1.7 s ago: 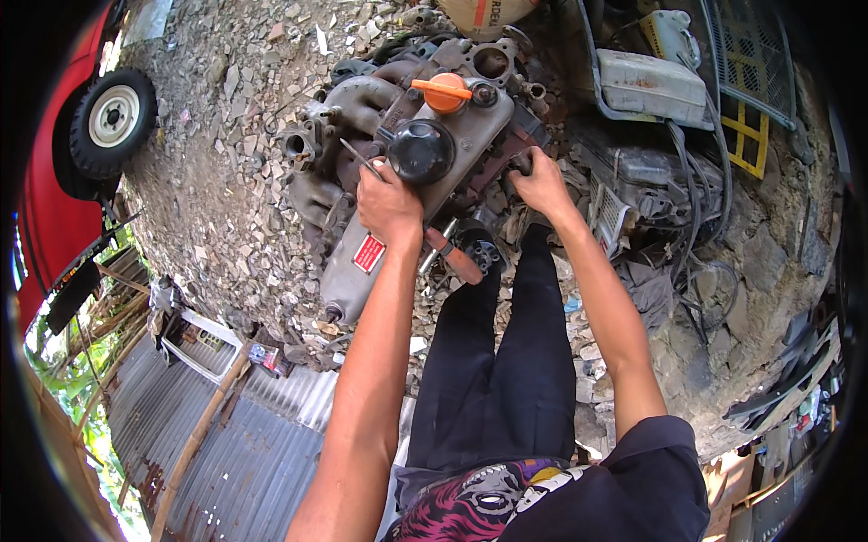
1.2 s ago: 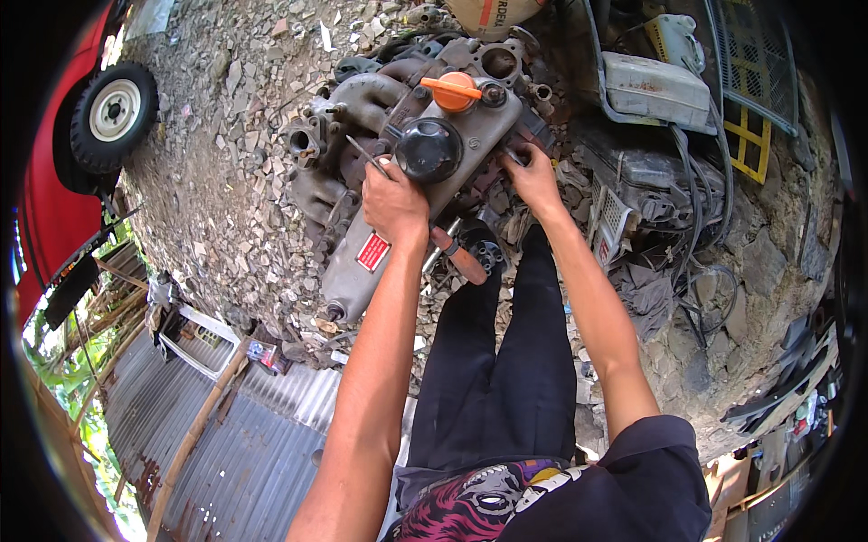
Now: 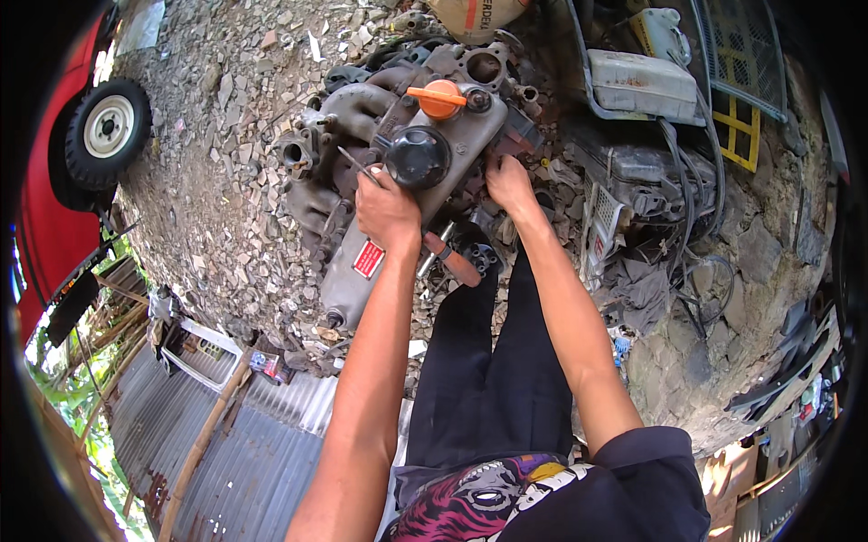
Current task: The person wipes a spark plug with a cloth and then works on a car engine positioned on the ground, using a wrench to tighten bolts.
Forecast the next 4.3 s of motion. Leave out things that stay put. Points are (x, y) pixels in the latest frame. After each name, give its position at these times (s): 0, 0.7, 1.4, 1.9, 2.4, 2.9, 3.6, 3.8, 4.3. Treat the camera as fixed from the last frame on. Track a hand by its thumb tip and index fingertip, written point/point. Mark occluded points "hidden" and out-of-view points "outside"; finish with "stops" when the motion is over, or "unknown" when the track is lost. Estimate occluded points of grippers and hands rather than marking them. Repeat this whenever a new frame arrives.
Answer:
dark metal tubular socket wrench: (494, 159) (513, 158) (504, 155) (510, 160) (515, 162) (513, 158) (512, 158) (508, 161) (522, 181)
right hand: (487, 147)/(494, 164) (490, 155)/(504, 151) (493, 153)/(504, 149) (502, 145)/(491, 170) (494, 152)/(504, 161) (493, 148)/(500, 158) (494, 148)/(495, 162) (517, 154)/(517, 167) (526, 153)/(518, 152)

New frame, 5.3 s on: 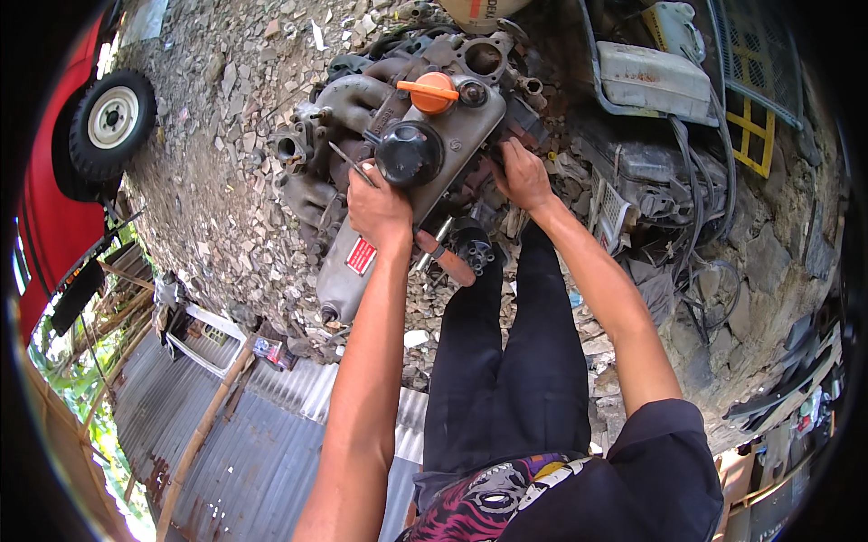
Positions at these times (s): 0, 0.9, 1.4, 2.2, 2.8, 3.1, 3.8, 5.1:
long screwdriver with reddish wooden handle: (425, 241) (421, 244) (427, 229) (428, 219) (422, 235) stops
left hand: (368, 165)/(369, 171) (367, 163)/(365, 168) (374, 153)/(373, 151) (372, 147)/(372, 151) (373, 159)/(370, 158) (373, 159)/(367, 152) (376, 160)/(371, 157) (377, 163)/(374, 155)
right hand: (495, 166)/(500, 146) (494, 161)/(495, 144) (494, 150)/(500, 138) (491, 146)/(500, 136) (493, 149)/(502, 137) stops

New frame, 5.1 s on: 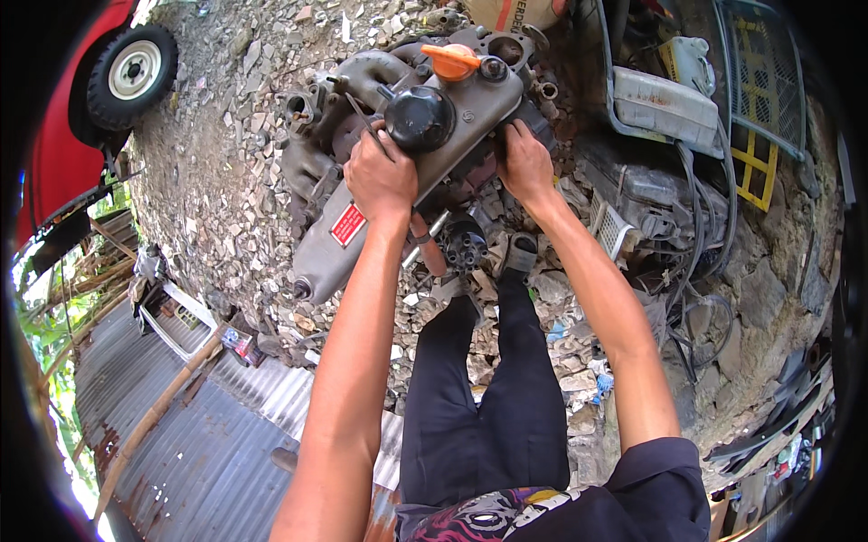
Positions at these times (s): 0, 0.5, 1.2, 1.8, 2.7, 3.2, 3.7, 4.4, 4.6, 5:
dark metal tubular socket wrench: (499, 138) (502, 140) (508, 140) (518, 138) stops
right hand: (499, 153)/(504, 134) (494, 139)/(499, 139) (497, 145)/(510, 148) (497, 144)/(504, 150) stops

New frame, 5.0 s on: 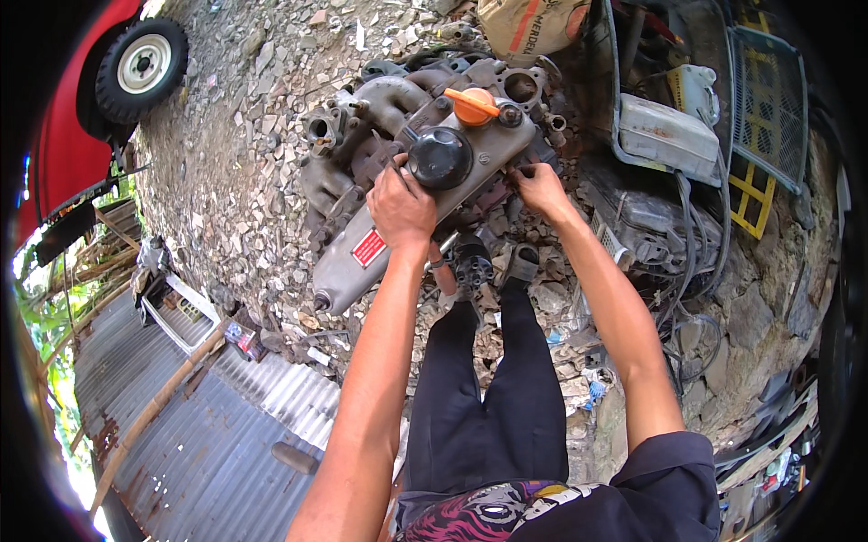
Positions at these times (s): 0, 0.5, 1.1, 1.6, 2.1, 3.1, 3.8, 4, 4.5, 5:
dark metal tubular socket wrench: (526, 169) (528, 164) (527, 193) (517, 183) (513, 179) (516, 174) (505, 172) (501, 171) (505, 169) (510, 176)
right hand: (503, 168)/(511, 181) (515, 164)/(513, 185) (534, 172)/(522, 184) (506, 182)/(517, 179) (502, 175)/(519, 171) (499, 172)/(524, 168) (500, 188)/(520, 172) (495, 185)/(517, 170) (502, 181)/(515, 168) (502, 176)/(513, 176)

